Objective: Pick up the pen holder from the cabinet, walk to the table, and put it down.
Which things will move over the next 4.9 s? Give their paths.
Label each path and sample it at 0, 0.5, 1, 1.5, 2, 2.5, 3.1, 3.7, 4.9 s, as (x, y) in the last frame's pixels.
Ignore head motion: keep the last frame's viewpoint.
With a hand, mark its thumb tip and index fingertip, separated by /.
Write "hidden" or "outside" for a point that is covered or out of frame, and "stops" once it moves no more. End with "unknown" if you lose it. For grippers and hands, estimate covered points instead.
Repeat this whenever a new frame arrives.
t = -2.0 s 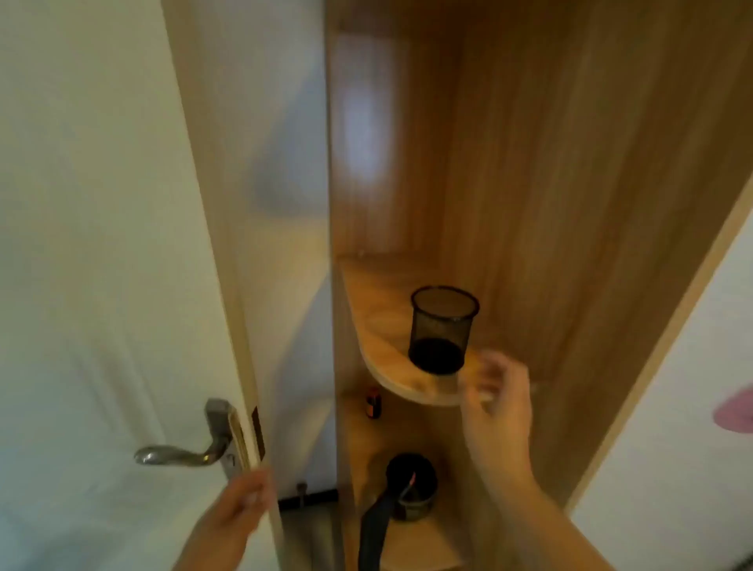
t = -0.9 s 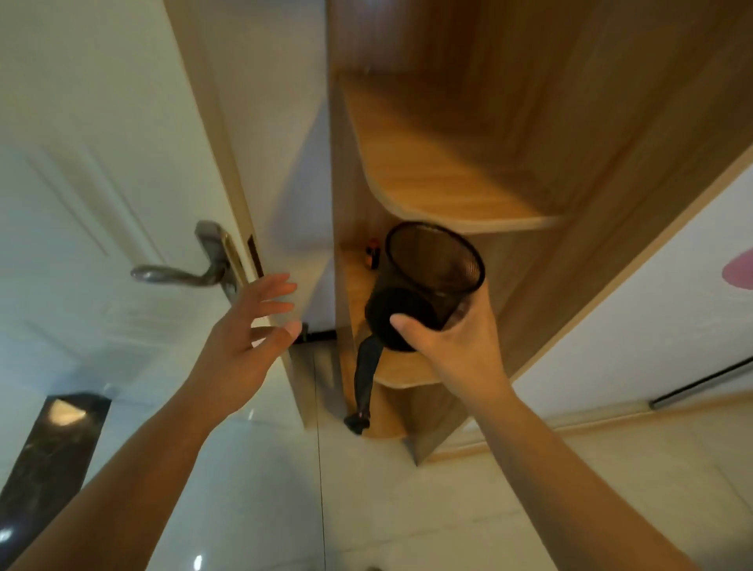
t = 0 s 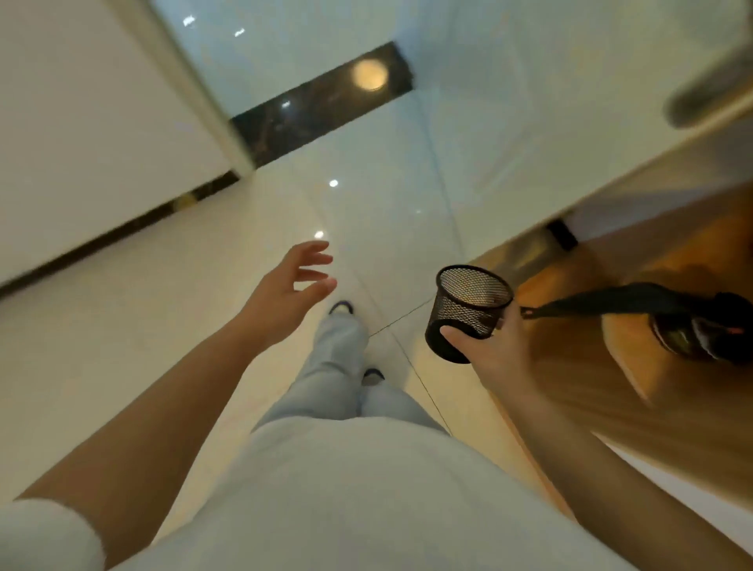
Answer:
black mesh pen holder: (467, 312) (147, 380) outside outside outside outside outside outside outside
left hand: (334, 277)/(330, 242) (11, 541)/outside outside outside outside outside outside outside outside
right hand: (438, 332)/(479, 295) (153, 404)/(168, 345) outside outside outside outside outside outside outside

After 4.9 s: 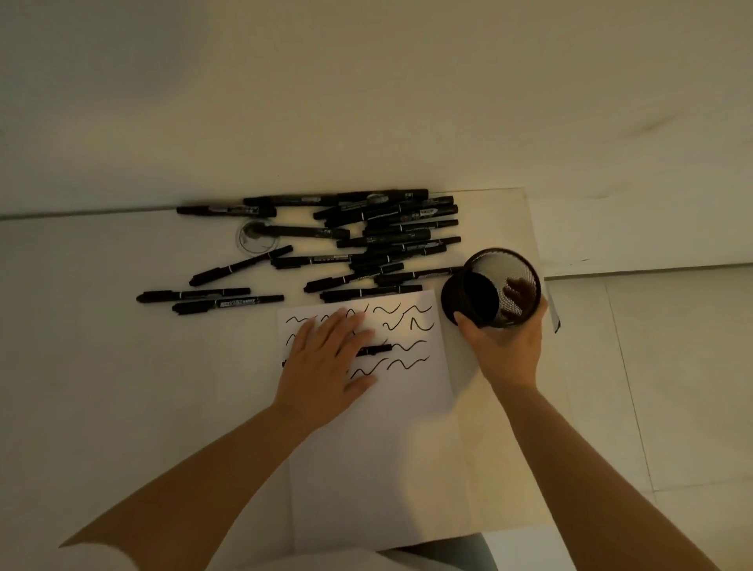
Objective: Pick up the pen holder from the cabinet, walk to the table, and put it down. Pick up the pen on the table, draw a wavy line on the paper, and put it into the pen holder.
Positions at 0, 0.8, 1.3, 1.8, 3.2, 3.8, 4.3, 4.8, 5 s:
black mesh pen holder: (491, 290) (477, 280) stops
black twin-tip marker pen: (367, 351) (367, 351) (337, 372) (333, 371) (370, 441) (409, 407) (420, 406) (417, 394) (393, 397)
left hand: (374, 373)/(362, 335) (363, 356)/(356, 330) (300, 368)/(297, 346) (294, 364)/(291, 352) (332, 457)/(331, 435) (304, 426)/(315, 412) (307, 417)/(316, 406) (311, 416)/(321, 403) (313, 409)/(318, 409)
right hand: (453, 315)/(516, 278) (459, 308)/(510, 276) (450, 369)/(459, 344) (453, 379)/(455, 361) (360, 405)/(339, 425) (390, 383)/(381, 394) (402, 381)/(399, 401) (404, 364)/(402, 382) (395, 364)/(376, 385)

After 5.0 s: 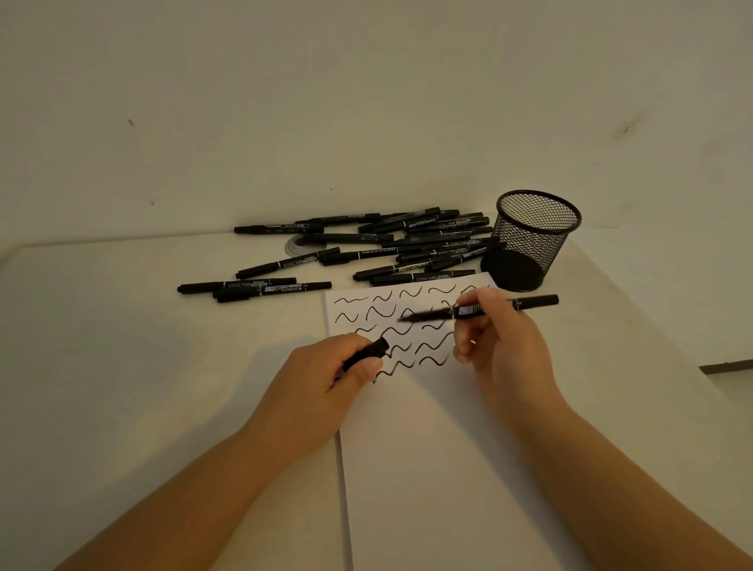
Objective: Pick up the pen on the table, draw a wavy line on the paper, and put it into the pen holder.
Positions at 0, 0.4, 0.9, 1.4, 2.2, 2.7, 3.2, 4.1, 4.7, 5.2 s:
black twin-tip marker pen: (480, 310) (475, 320) (432, 340) (426, 348) (402, 327) (414, 292) (600, 125) (550, 219) (568, 226) (535, 221)
black twin-tip marker pen: (394, 268) (394, 268) (394, 268) (394, 268) (394, 268) (394, 268) (394, 268) (406, 267) (411, 240) (469, 271)
left hand: (377, 359)/(381, 371) (382, 363)/(386, 370) (385, 356)/(392, 366) (381, 359)/(379, 389) (356, 332)/(358, 357) (428, 279)/(426, 279) (387, 255)/(384, 242) (390, 264)/(383, 265) (391, 242)/(389, 245) (443, 289)/(451, 296)
right hand: (472, 289)/(455, 303) (469, 302)/(459, 317) (419, 336)/(425, 343) (414, 350)/(422, 354) (442, 309)/(447, 314) (411, 315)/(406, 291) (596, 113)/(627, 68) (540, 206)/(554, 174) (579, 208)/(613, 175) (490, 254)/(480, 274)

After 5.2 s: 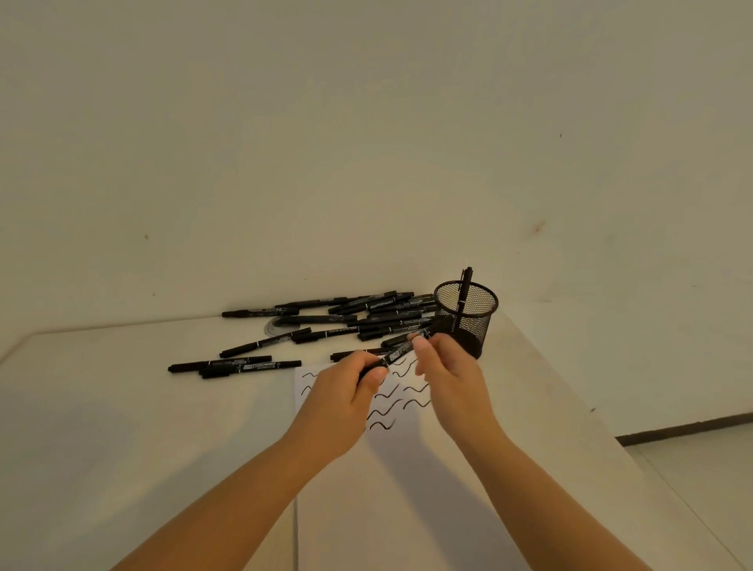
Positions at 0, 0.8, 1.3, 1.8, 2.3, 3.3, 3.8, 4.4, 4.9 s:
black twin-tip marker pen: (400, 350) (442, 372) (451, 390) (457, 397) (480, 374) (394, 397) (384, 403) (364, 384) (376, 360)
black pen cap: hidden (361, 423) (357, 410) (343, 407) (346, 411) hidden hidden hidden hidden
left hand: (381, 364)/(388, 369) (353, 421)/(354, 465) (360, 412)/(356, 421) (344, 408)/(356, 431) (347, 414)/(361, 427) (355, 417)/(359, 428) (348, 418)/(357, 438) (333, 400)/(335, 412) (381, 355)/(376, 349)
right hand: (414, 336)/(408, 352) (432, 364)/(418, 379) (420, 389)/(417, 395) (427, 400)/(427, 405) (446, 366)/(447, 366) (386, 385)/(386, 394) (368, 405)/(367, 407) (375, 382)/(376, 402) (380, 361)/(381, 354)

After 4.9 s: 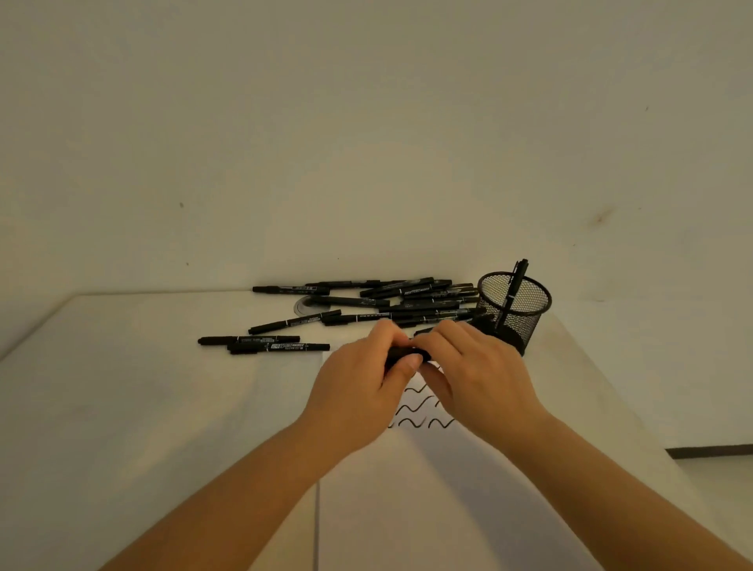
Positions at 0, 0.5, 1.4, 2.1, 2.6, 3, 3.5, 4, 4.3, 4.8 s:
black twin-tip marker pen: (412, 354) (564, 250) (526, 307) stops
black twin-tip marker pen: (410, 340) (410, 340) (419, 329) (455, 354) (463, 377) (536, 384) (539, 397) (561, 376) (487, 355) (474, 377)
black pen cap: hidden hidden hidden hidden hidden (410, 408) (407, 410) (396, 399) (390, 399) (390, 405)
left hand: (419, 350)/(413, 343) (401, 326)/(403, 314) (390, 329)/(389, 321) (431, 369)/(443, 370) (420, 410)/(416, 416) (415, 410)/(410, 411) (414, 413)/(411, 414) (405, 401)/(404, 404) (398, 402)/(403, 403) (400, 408)/(402, 406)
right hand: (417, 356)/(417, 348) (556, 240)/(575, 223) (536, 285)/(531, 283) (454, 337)/(441, 352) (467, 357)/(448, 378) (502, 380)/(503, 385) (505, 395)/(501, 401) (521, 367)/(515, 368) (477, 338)/(456, 351) (459, 363)/(456, 374)

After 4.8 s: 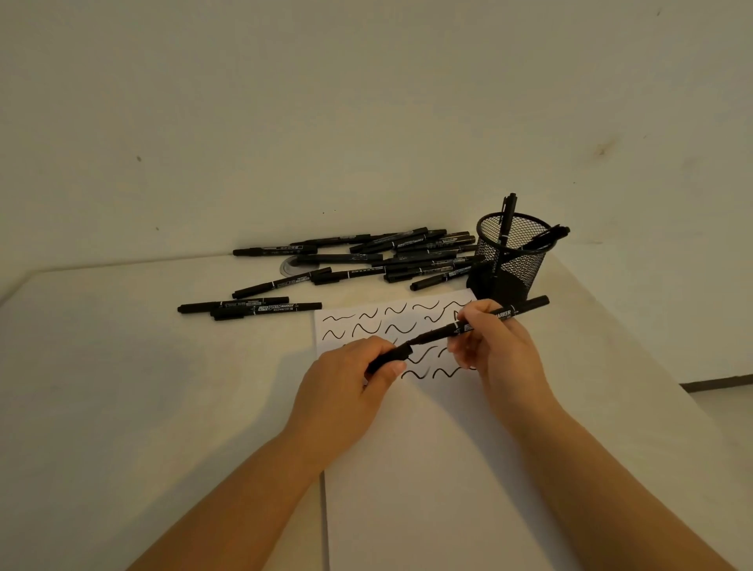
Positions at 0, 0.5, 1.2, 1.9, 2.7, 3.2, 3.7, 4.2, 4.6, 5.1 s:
black twin-tip marker pen: (479, 321) (447, 334) (443, 336) (410, 325) (558, 223) (539, 236) stops
thick black marker pen: (431, 255) (431, 255) (431, 255) (431, 255) (431, 255) (430, 255) (431, 241) (457, 248) (443, 397) (575, 356)
left hand: (402, 359)/(404, 357) (404, 359)/(410, 365) (396, 351)/(404, 378) (410, 321)/(411, 338) (395, 254)/(391, 250) (397, 266)/(394, 256) (383, 254)/(379, 251) (400, 280)/(407, 278) (386, 399)/(390, 383) (268, 363)/(281, 393)
right hand: (462, 309)/(460, 319) (433, 323)/(431, 335) (424, 337)/(418, 341) (413, 336)/(406, 316) (555, 212)/(574, 184) (536, 226)/(534, 220) (537, 232)/(543, 213) (470, 266)/(472, 265) (420, 362)/(417, 393) (540, 338)/(534, 348)

